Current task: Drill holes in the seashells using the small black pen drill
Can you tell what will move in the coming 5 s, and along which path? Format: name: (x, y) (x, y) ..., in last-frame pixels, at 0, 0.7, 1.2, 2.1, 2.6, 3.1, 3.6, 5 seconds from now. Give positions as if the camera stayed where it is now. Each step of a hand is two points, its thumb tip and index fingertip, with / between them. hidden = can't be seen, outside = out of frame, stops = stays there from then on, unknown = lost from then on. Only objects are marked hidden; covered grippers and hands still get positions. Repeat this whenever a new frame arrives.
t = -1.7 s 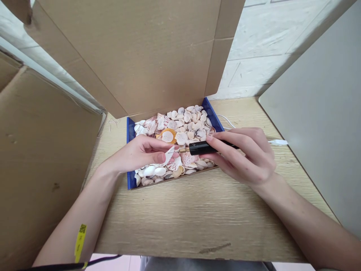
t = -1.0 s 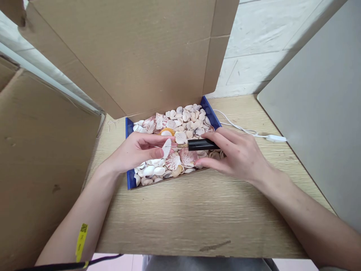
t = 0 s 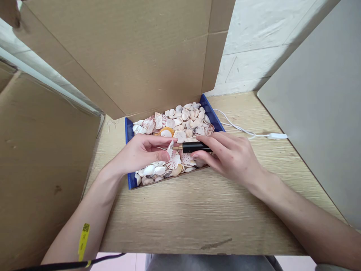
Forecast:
small black pen drill: (200, 147) (199, 145) (202, 146) (207, 137) stops
white ribbed seashell: (170, 149) (171, 145) (170, 145) (164, 137) (166, 139) (166, 140) (167, 139) (167, 148)
left hand: (173, 158)/(180, 141) (176, 154)/(182, 135) (176, 154)/(180, 138) (166, 139)/(169, 124) (163, 139)/(170, 125) (164, 139)/(172, 127) (166, 145)/(178, 133) (169, 148)/(178, 139)
right hand: (194, 154)/(198, 140) (195, 152)/(196, 137) (201, 146)/(200, 141) (202, 144)/(204, 134) (202, 146)/(204, 135) (201, 146)/(203, 135) (201, 144)/(204, 135) (208, 144)/(204, 134)

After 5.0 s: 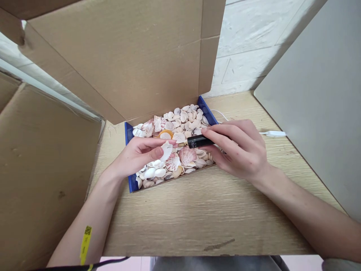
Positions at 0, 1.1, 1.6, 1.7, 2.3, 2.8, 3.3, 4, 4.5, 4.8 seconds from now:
small black pen drill: (204, 140) (204, 144) (204, 146) (204, 144) (204, 141) (203, 142) (199, 146) (197, 151) (194, 146) (195, 147)
white ribbed seashell: (166, 151) (166, 159) (163, 152) (164, 151) (165, 152) (165, 149) (169, 150) (171, 149) (168, 144) (168, 145)
left hand: (168, 150)/(177, 141) (166, 162)/(178, 151) (162, 156)/(171, 140) (165, 154)/(173, 139) (167, 158)/(174, 141) (169, 152)/(174, 140) (171, 156)/(177, 141) (173, 157)/(178, 140) (170, 149)/(175, 135) (171, 152)/(175, 135)
right hand: (206, 145)/(201, 135) (205, 148)/(201, 137) (199, 150)/(201, 140) (200, 150)/(202, 137) (202, 148)/(203, 134) (199, 150)/(203, 136) (196, 153)/(196, 140) (190, 161)/(192, 142) (195, 153)/(190, 138) (197, 151)/(192, 140)

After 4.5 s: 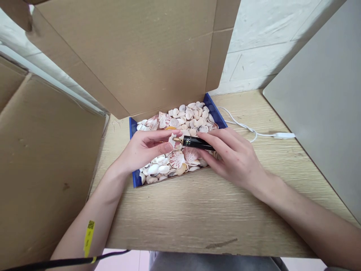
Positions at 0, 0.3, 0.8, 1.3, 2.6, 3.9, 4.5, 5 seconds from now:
small black pen drill: (200, 144) (201, 144) (204, 143) (205, 139) (208, 139) (210, 136) (210, 143) (209, 141)
left hand: (176, 145)/(181, 132) (176, 148)/(181, 131) (174, 150)/(180, 131) (176, 149)/(180, 131) (172, 145)/(177, 126) (175, 152)/(182, 134) (173, 155)/(181, 136) (176, 154)/(184, 140)
right hand: (201, 150)/(197, 135) (203, 149)/(198, 137) (208, 145)/(202, 130) (203, 147)/(203, 134) (206, 145)/(206, 135) (211, 142)/(207, 130) (209, 145)/(208, 140) (209, 145)/(209, 135)

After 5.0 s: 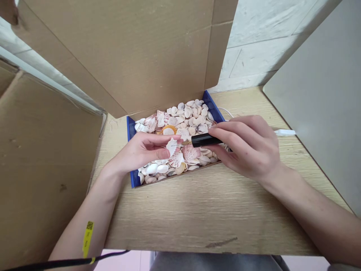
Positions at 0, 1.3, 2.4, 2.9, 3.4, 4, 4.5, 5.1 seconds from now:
small black pen drill: (209, 139) (206, 141) (201, 144) (202, 143) (200, 147) (202, 143) (206, 138) (207, 137)
white ribbed seashell: (171, 147) (172, 148) (175, 144) (174, 143) (173, 144) (170, 141) (166, 134) (166, 136)
left hand: (175, 153)/(183, 138) (175, 156)/(182, 140) (177, 157)/(185, 133) (177, 154)/(184, 131) (176, 157)/(184, 132) (175, 152)/(179, 127) (169, 143)/(174, 120) (167, 142)/(174, 123)
right hand: (209, 144)/(208, 133) (209, 144)/(209, 135) (198, 152)/(199, 136) (199, 151)/(199, 137) (198, 155)/(200, 142) (198, 151)/(199, 134) (203, 144)/(203, 132) (206, 143)/(203, 128)

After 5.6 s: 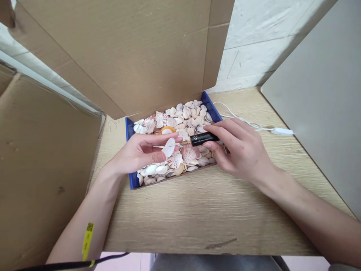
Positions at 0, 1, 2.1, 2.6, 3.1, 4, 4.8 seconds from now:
small black pen drill: (207, 138) (203, 143) (201, 145) (201, 145) (205, 140) (205, 137) (205, 136)
white ribbed seashell: (169, 148) (171, 152) (171, 144) (170, 144) (165, 136) (168, 141) (168, 144)
left hand: (171, 158)/(179, 134) (172, 162)/(183, 141) (172, 155)/(179, 134) (173, 153)/(179, 135) (165, 143)/(172, 125) (170, 148)/(178, 132) (170, 150)/(178, 133)
right hand: (205, 143)/(203, 131) (202, 150)/(201, 135) (198, 153)/(200, 138) (198, 153)/(201, 137) (203, 147)/(206, 136) (208, 143)/(207, 131) (206, 143)/(203, 129)

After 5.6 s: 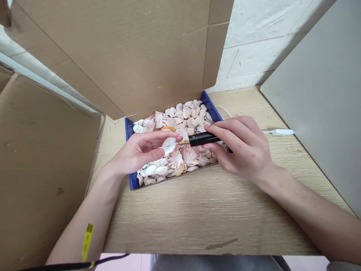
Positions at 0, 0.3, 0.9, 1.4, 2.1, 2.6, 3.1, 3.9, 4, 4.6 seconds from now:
small black pen drill: (206, 138) (206, 139) (206, 139) (206, 142) (206, 139) (201, 146) (197, 146) stops
left hand: (169, 153)/(180, 135) (169, 155)/(179, 137) (174, 158)/(184, 143) (174, 153)/(183, 139) (174, 153)/(180, 135) (176, 156)/(182, 138) (178, 154)/(182, 138) (175, 155)/(179, 129) (175, 156)/(179, 130) (174, 154)/(178, 132)
right hand: (207, 144)/(202, 130) (204, 145)/(203, 131) (205, 145)/(204, 132) (201, 153)/(204, 136) (202, 149)/(206, 132) (195, 155)/(201, 142) (195, 155)/(195, 139) (195, 155)/(196, 142) (195, 154)/(195, 140) (195, 153)/(197, 138)

